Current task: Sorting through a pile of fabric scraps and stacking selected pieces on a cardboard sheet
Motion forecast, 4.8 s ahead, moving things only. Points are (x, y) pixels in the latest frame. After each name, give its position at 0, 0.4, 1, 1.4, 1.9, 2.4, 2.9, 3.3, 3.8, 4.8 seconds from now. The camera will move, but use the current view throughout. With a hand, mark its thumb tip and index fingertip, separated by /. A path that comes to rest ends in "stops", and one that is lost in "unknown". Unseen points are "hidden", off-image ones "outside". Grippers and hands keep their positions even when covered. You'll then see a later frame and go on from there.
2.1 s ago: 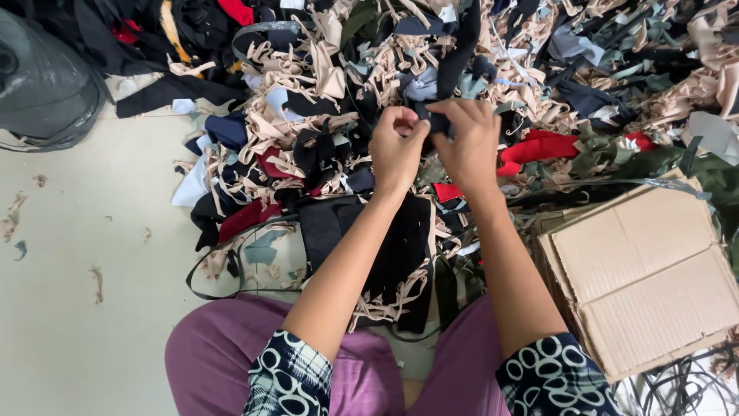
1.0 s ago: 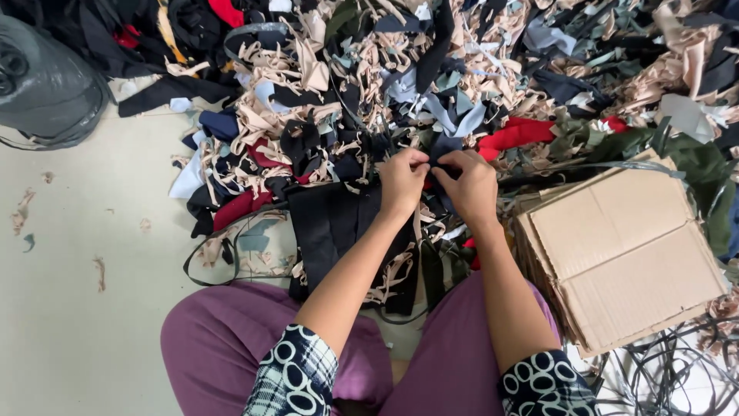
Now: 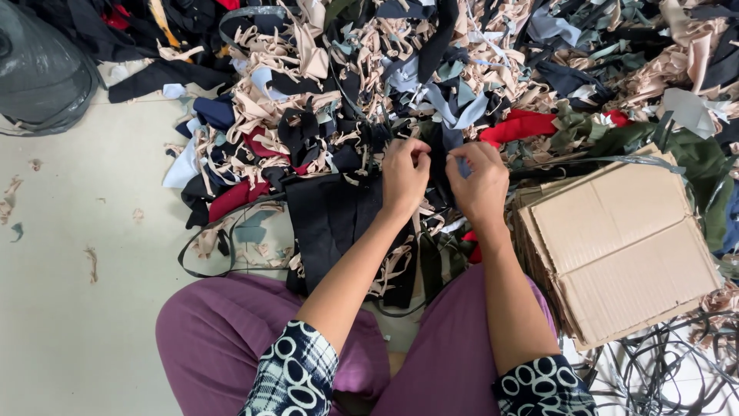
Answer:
narrow navy fabric scrap: hidden (451, 159) (474, 168) (437, 262) (389, 263) (392, 242) (391, 235) (394, 232) (386, 228) (386, 228)
large navy fabric piece: (451, 144) (449, 148) (446, 155) stops
left hand: (423, 155)/(425, 152) (443, 141)/(445, 129) (476, 150)/(484, 134) (433, 251)/(431, 241) (393, 280)/(383, 267) (396, 264)/(386, 246) (405, 269)/(400, 233) (412, 269)/(396, 228) (428, 186)/(421, 162) (427, 172)/(419, 161)
right hand: (451, 157)/(452, 152) (469, 155)/(452, 145) (489, 151)/(495, 138) (457, 225)/(457, 203) (408, 216)/(404, 197) (402, 188)/(403, 170) (408, 187)/(407, 175) (400, 190)/(401, 178) (435, 183)/(442, 174) (446, 174)/(445, 170)

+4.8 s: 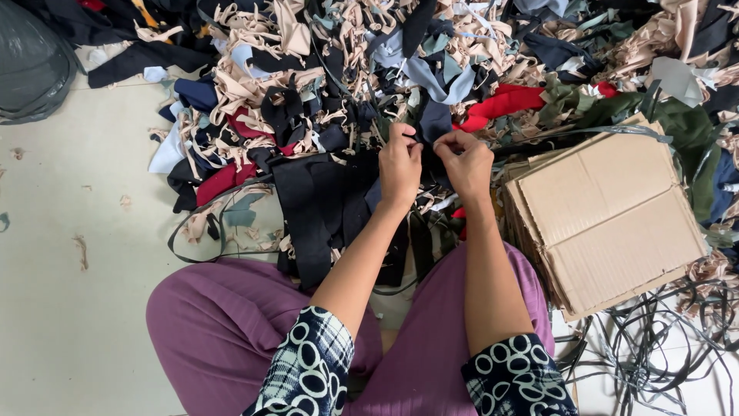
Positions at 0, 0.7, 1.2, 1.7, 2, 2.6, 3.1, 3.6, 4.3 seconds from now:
small navy fabric scrap: (432, 148) (453, 140) (452, 157) (360, 248) (348, 240) (340, 246) (335, 240) stops
left hand: (418, 145)/(411, 134) (443, 121)/(445, 113) (448, 223)/(445, 219) (372, 273)/(363, 252) (354, 279)/(352, 270) (350, 290)/(337, 276) (372, 295)/(357, 260) (399, 278)/(385, 250) (433, 167)/(428, 162)
right hand: (438, 146)/(437, 142) (475, 112)/(464, 111) (450, 135)/(479, 92) (351, 233)/(351, 219) (342, 210)/(340, 199) (339, 218)/(339, 202) (332, 226)/(327, 216) (408, 177)/(404, 168) (447, 166)/(447, 159)

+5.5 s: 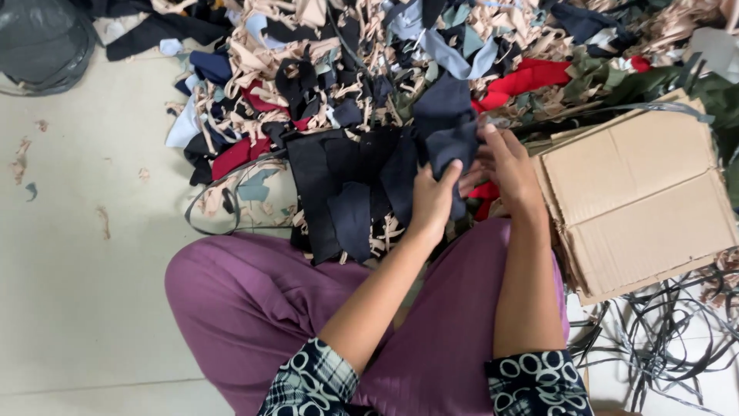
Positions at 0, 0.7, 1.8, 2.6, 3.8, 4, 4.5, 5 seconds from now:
curved navy fabric scrap: (451, 156) (392, 226) stops
left hand: (467, 157)/(462, 156) (395, 263)/(395, 255) (371, 278)/(350, 259) (323, 232)/(302, 224) (388, 183)/(383, 171) (457, 177)/(454, 160) (631, 194)/(641, 157) (640, 187)/(659, 135)
right hand: (489, 128)/(479, 133) (390, 190)/(386, 179) (411, 197)/(418, 188) (422, 227)/(430, 215) (393, 183)/(391, 171) (467, 171)/(466, 154) (683, 238)/(731, 231) (688, 242)/outside

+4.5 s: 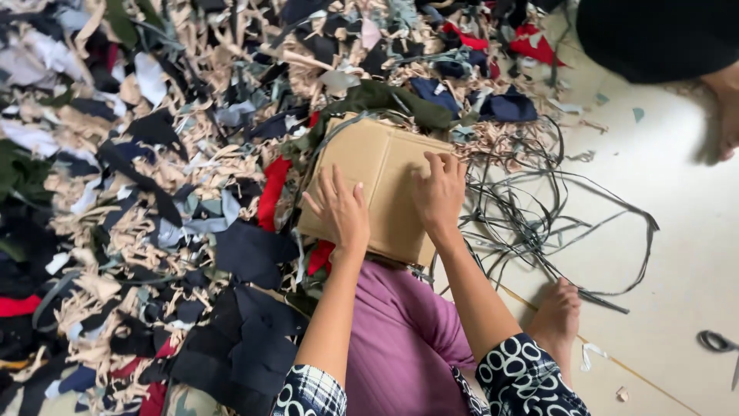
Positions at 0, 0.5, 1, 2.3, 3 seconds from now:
creased brown cardboard sheet: (381, 191) (386, 181) (388, 181) (229, 327) (233, 333)
left hand: (360, 186)/(337, 167) (370, 172)/(337, 145) (370, 175)/(337, 147) (194, 374)/(156, 372) (228, 344)/(200, 330)
right hand: (418, 176)/(427, 154) (425, 175)/(453, 149) (427, 174)/(460, 148) (246, 255)/(238, 244) (241, 327)/(217, 309)

